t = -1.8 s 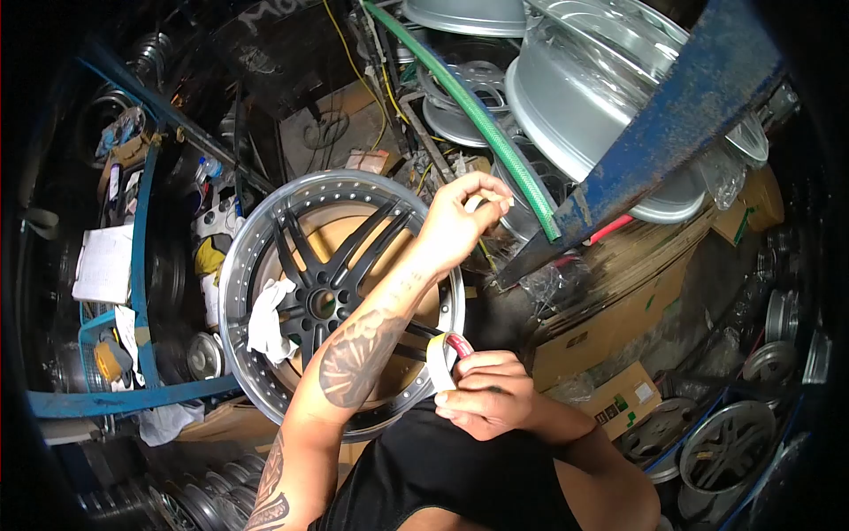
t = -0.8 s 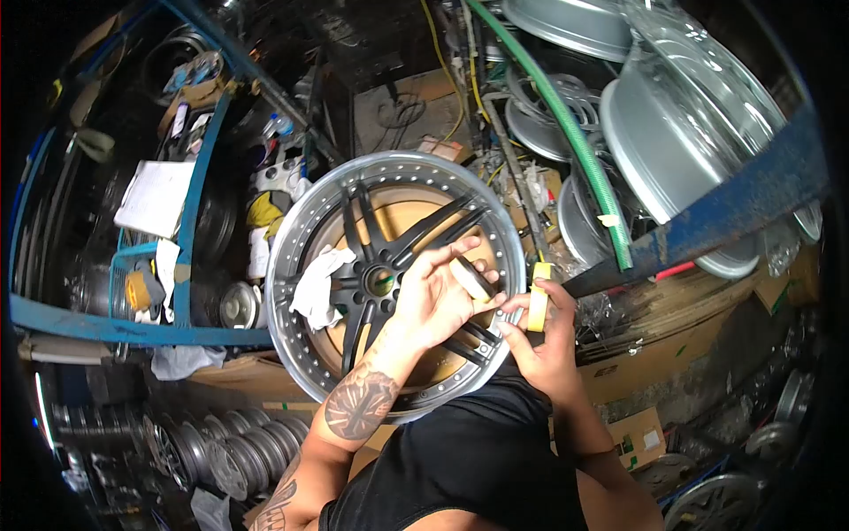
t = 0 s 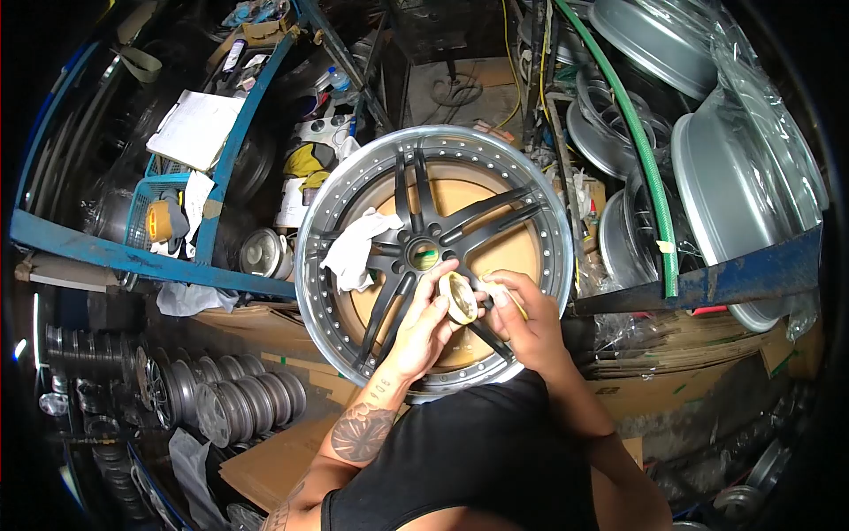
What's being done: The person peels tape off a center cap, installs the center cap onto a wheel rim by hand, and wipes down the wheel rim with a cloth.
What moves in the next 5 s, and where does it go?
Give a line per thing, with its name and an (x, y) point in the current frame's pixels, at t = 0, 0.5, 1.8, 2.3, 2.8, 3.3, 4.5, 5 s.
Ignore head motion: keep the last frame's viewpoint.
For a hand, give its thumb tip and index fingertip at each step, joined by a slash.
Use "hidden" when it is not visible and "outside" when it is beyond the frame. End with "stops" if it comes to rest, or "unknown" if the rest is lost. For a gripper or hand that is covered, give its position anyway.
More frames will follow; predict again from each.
round center cap edged with masking tape: (458, 297) (445, 317) (433, 307) (436, 308) (434, 312) (419, 306) stops
masking tape roll with red core: (499, 300) (485, 303) (470, 344) (472, 344) (473, 347) (454, 330) (462, 331) (464, 330)
left hand: (448, 299)/(452, 263) (468, 309)/(464, 300) (414, 289)/(432, 282) (417, 289)/(435, 283) (422, 299)/(429, 292) (437, 312)/(419, 293) (403, 287)/(412, 284) (403, 286)/(414, 284)
right hand: (493, 301)/(486, 282) (486, 317)/(486, 267) (450, 323)/(452, 333) (451, 319)/(457, 335) (446, 321)/(456, 335) (448, 341)/(445, 329) (446, 322)/(450, 313) (446, 321)/(451, 313)

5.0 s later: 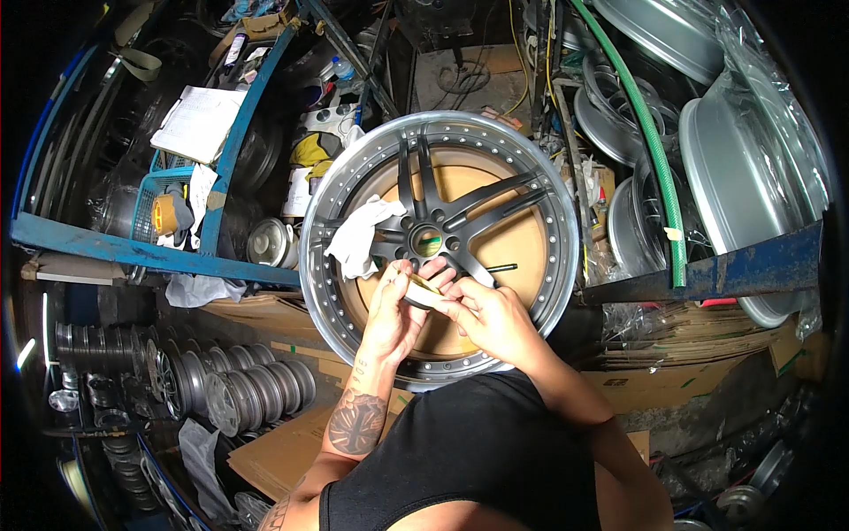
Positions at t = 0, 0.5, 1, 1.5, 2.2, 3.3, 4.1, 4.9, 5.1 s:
round center cap edged with masking tape: (423, 293) (425, 285) (408, 279) (418, 285) (419, 286) (416, 283) (423, 283) (413, 280) (413, 281)
masking tape roll with red core: (463, 317) (459, 309) (455, 300) (458, 301) (458, 302) (457, 295) (457, 297) (459, 290) (458, 290)
left hand: (400, 272)/(412, 270) (407, 270)/(418, 257) (409, 274)/(405, 254) (406, 273)/(419, 262) (405, 274)/(424, 264) (394, 273)/(417, 265) (410, 281)/(420, 261) (397, 279)/(414, 273) (396, 280)/(417, 273)
right hand: (444, 308)/(450, 300) (445, 303)/(453, 296) (447, 301)/(446, 282) (441, 300)/(436, 288) (439, 302)/(433, 291) (448, 297)/(436, 279) (444, 298)/(439, 289) (452, 294)/(444, 274) (449, 296)/(441, 277)

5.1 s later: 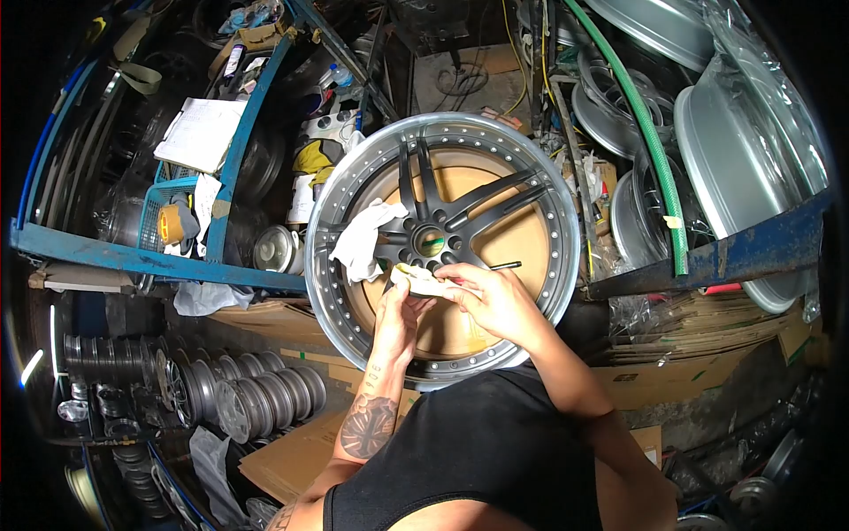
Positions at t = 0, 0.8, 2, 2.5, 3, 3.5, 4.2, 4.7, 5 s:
round center cap edged with masking tape: (415, 280) (424, 283) (412, 285) (419, 278) (405, 286) (407, 293) (422, 282) (440, 288) (434, 276)
masking tape roll with red core: (459, 287) (462, 298) (456, 290) (459, 293) (457, 290) (463, 264) (541, 314) (648, 256) (668, 243)
left hand: (398, 279)/(419, 273) (406, 284)/(425, 265) (392, 281)/(416, 267) (422, 279)/(415, 256) (429, 296)/(401, 264) (439, 314)/(408, 274) (390, 273)/(437, 265) (404, 282)/(456, 273) (412, 266)/(446, 260)
right hand: (451, 292)/(442, 274) (450, 296)/(445, 286) (441, 295)/(436, 276) (446, 292)/(442, 285) (440, 299)/(437, 272) (452, 280)/(451, 276) (552, 333)/(537, 296) (680, 283)/(689, 275) (674, 251)/(683, 247)

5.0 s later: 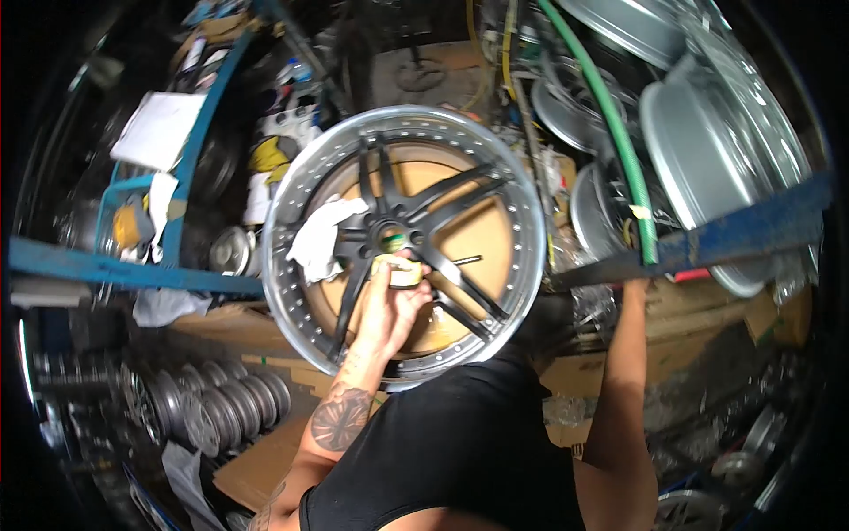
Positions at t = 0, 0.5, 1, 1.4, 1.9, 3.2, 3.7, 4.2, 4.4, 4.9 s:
round center cap edged with masking tape: (398, 271) (401, 277) (390, 286) (384, 279) (387, 278) (394, 280) (391, 282) (381, 288) (389, 292) (394, 303)
left hand: (375, 261)/(409, 254) (367, 264)/(405, 251) (372, 280)/(393, 262) (382, 276)/(379, 259) (381, 269)/(385, 258) (385, 295)/(387, 250) (373, 293)/(383, 247) (331, 276)/(366, 254) (351, 275)/(383, 263) (378, 284)/(393, 272)
right hand: (637, 241)/(646, 237) (552, 342)/(553, 336) (416, 304)/(416, 290) (417, 302)/(421, 296) (420, 288)/(422, 285) (399, 312)/(412, 259) (410, 298)/(407, 260) (399, 304)/(401, 267) (411, 272)/(409, 270) (400, 284)/(414, 279)

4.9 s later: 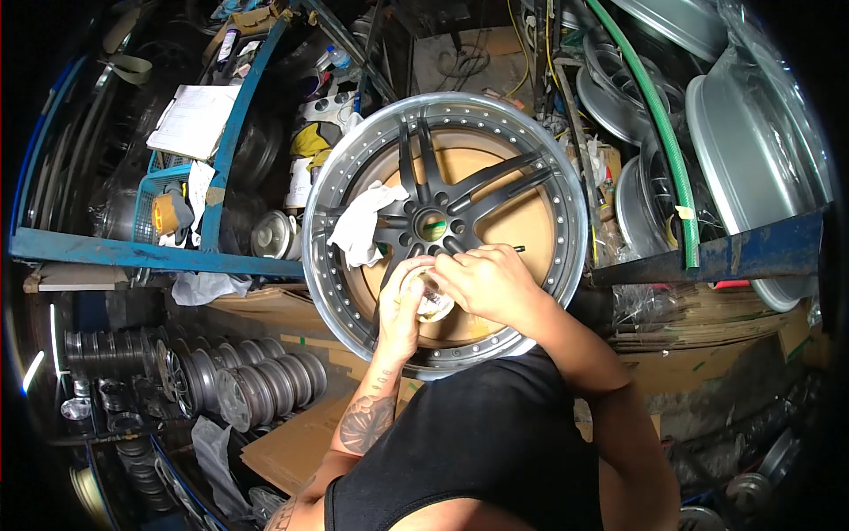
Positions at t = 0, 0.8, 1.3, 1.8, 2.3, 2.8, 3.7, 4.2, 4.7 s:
round center cap edged with masking tape: (431, 296) (425, 282) (421, 281) (436, 283) (440, 293) (442, 292) (445, 332) (447, 323) (459, 317)
left hand: (415, 276)/(431, 263) (404, 280)/(417, 253) (388, 276)/(410, 251) (414, 294)/(427, 261) (415, 303)/(434, 270) (428, 280)/(443, 266) (419, 268)/(465, 306) (412, 263)/(470, 293) (449, 302)/(458, 306)
right hand: (438, 277)/(452, 272) (444, 274)/(459, 288) (437, 307)/(448, 311) (441, 294)/(444, 311) (436, 307)/(437, 325) (453, 296)/(465, 307) (443, 317)/(444, 304) (444, 307)/(446, 290) (459, 300)/(459, 291)

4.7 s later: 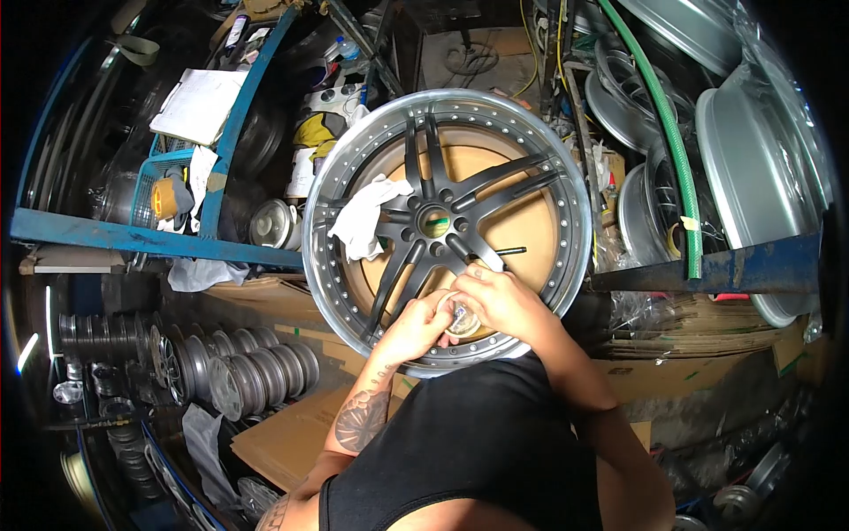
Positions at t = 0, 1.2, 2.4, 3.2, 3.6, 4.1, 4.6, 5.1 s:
round center cap edged with masking tape: (460, 316) (486, 296) (503, 293) (534, 304) (524, 291) (486, 316) (536, 294) (525, 302)
white cloth: (366, 215) (372, 202) (396, 228) (377, 209) (395, 203) (396, 221) (390, 216) (400, 226)
left hand: (450, 300)/(458, 304) (373, 220)/(353, 201) (419, 228)/(404, 221) (359, 199)/(360, 206) (386, 238)/(382, 216) (415, 210)/(412, 208) (389, 262)/(391, 250) (414, 254)/(421, 238)
right hand: (461, 298)/(461, 290) (486, 286)/(492, 281) (503, 283)/(511, 273) (539, 290)/(541, 281) (527, 277)/(530, 271) (486, 304)/(489, 292) (540, 279)/(542, 274) (528, 289)/(530, 279)

